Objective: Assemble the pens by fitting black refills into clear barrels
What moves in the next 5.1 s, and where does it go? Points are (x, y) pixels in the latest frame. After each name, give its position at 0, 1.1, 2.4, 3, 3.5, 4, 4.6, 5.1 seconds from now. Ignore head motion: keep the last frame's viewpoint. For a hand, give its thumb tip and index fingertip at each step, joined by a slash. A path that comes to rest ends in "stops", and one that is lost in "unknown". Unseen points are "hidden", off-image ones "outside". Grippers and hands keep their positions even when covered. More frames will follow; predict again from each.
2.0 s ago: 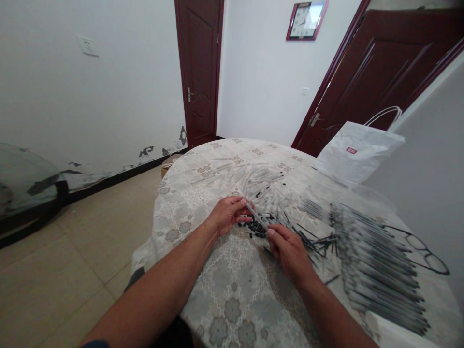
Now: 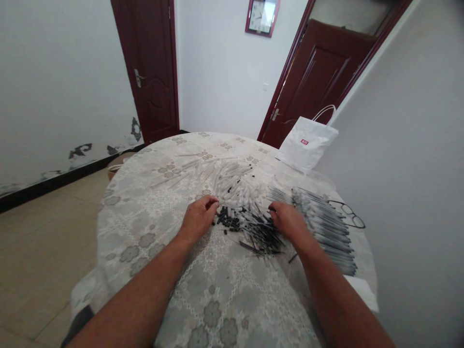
left hand: (219, 205)/(219, 205) (215, 209)/(218, 200) (227, 216)/(229, 216) (228, 220)/(229, 220) (227, 218)/(228, 218) stops
right hand: (271, 212)/(270, 211) (252, 232)/(251, 234) (273, 209)/(275, 206) (275, 209)/(274, 208) (275, 210)/(274, 208) (279, 209)/(278, 208) (273, 211)/(273, 209) (268, 214)/(268, 212)

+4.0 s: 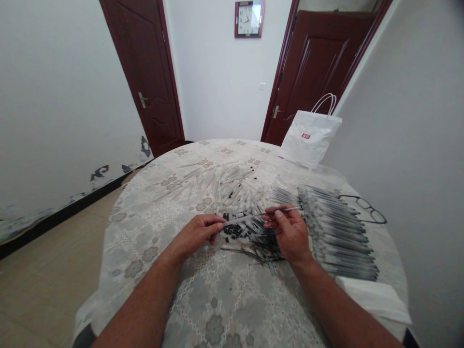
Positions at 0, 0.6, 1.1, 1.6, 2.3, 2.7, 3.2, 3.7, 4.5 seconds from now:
clear pen barrel: (233, 221) (232, 221) (232, 222) (232, 219) (230, 221) (230, 221) (231, 223) (221, 221) (197, 216)
black pen refill: (278, 212) (272, 213) (271, 216) (274, 213) (263, 216) (265, 218) (247, 225) hidden hidden
left hand: (223, 227)/(227, 226) (221, 226)/(225, 224) (221, 226)/(226, 225) (218, 225)/(224, 223) (216, 225)/(222, 223) (216, 223)/(220, 223) (216, 223)/(219, 222) (215, 219)/(217, 218) (197, 210)/(200, 213)
right hand: (277, 212)/(277, 211) (271, 215)/(272, 213) (266, 219)/(266, 216) (274, 215)/(274, 212) (269, 218)/(267, 217) (266, 217)/(265, 220) (263, 222)/(257, 220) (246, 224)/(235, 225) (232, 241)/(226, 238)

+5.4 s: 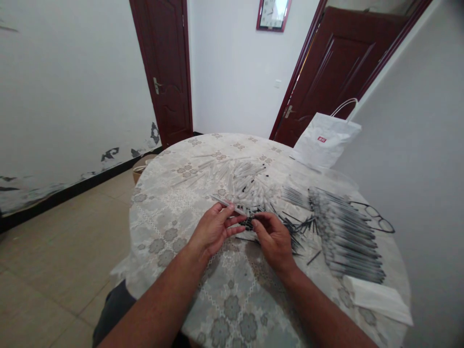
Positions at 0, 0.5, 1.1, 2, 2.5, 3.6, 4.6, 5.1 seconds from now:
clear pen barrel: (231, 207) (230, 209) (230, 210) (231, 213) (234, 215) (233, 213) (267, 202) (269, 201)
left hand: (235, 206)/(233, 208) (237, 211)/(234, 209) (240, 214)/(236, 214) (242, 216)/(238, 217) (242, 216)/(239, 217) (244, 217)/(239, 217) (231, 203)/(231, 203) (230, 203)/(231, 198)
right hand: (255, 222)/(255, 218) (251, 223)/(250, 218) (252, 222)/(250, 220) (255, 225)/(252, 226) (255, 227)/(254, 224) (256, 227)/(253, 228) (279, 213)/(276, 210) (282, 212)/(278, 209)

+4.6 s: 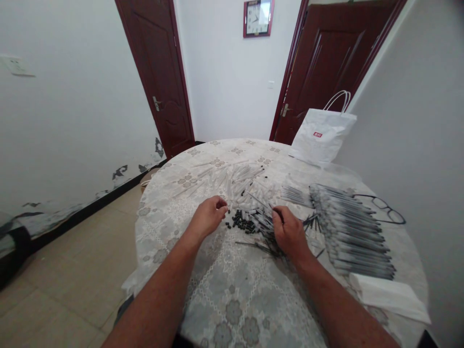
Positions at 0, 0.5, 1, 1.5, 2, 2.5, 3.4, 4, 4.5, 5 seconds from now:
clear pen barrel: (262, 204) (265, 203) (250, 208) (251, 208) (251, 209) (253, 210) (253, 209) (291, 193) hidden hidden
left hand: (227, 209)/(228, 209) (229, 209)/(230, 203) (232, 197)/(231, 196) (236, 197)/(235, 197) (237, 198)/(238, 198) (240, 200)/(239, 199) (240, 198)/(241, 198) (237, 196)/(237, 201) stops
right hand: (275, 214)/(272, 212) (277, 213)/(274, 211) (268, 220)/(265, 217) (267, 220)/(265, 217) (266, 221)/(264, 219) (267, 215)/(271, 223) (264, 218)/(263, 225) (294, 196)/(293, 195) (295, 202)/(294, 203) (290, 201)/(289, 202)

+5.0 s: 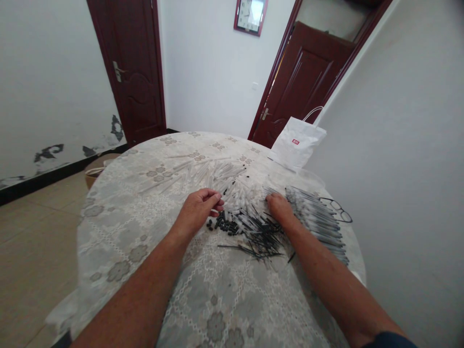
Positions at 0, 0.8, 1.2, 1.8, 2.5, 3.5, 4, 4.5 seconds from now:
clear pen barrel: hidden hidden hidden hidden (206, 198) (229, 207) (231, 207) (230, 210)
black pen refill: hidden hidden hidden (262, 205) (267, 207) (265, 207) (262, 204) (239, 210)
left hand: (223, 195)/(221, 199) (215, 197)/(215, 197) (203, 197)/(204, 195) (212, 202)/(207, 200) (202, 197)/(200, 196) (214, 211)/(215, 208) stops
right hand: (271, 202)/(269, 204) (257, 209)/(259, 209) (262, 219)/(257, 211) (268, 216)/(260, 211) (263, 210)/(263, 210) (268, 207)/(265, 205) (274, 205)/(270, 197) (252, 221)/(249, 201)

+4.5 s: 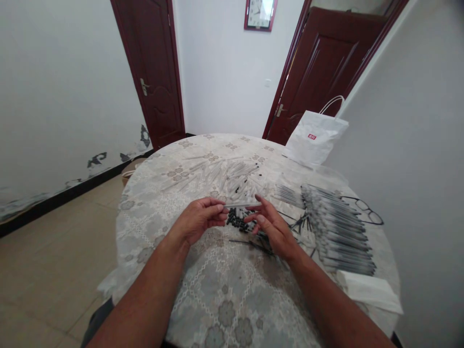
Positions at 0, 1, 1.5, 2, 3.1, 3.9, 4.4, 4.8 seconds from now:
clear pen barrel: (239, 206) (216, 194) (221, 197) (233, 203) (236, 205) (237, 205) (238, 206) (239, 209)
left hand: (225, 208)/(225, 205) (207, 194)/(207, 194) (214, 201)/(212, 196) (221, 204)/(219, 200) (223, 205)/(220, 201) (223, 205)/(220, 202) (225, 207)/(221, 205) (226, 208)/(223, 206)
right hand: (259, 217)/(257, 197) (235, 228)/(236, 229) (257, 212)/(254, 209) (260, 208)/(259, 206) (260, 210)/(258, 208) (260, 211)/(258, 208) (258, 212)/(257, 208) (258, 211)/(257, 219)

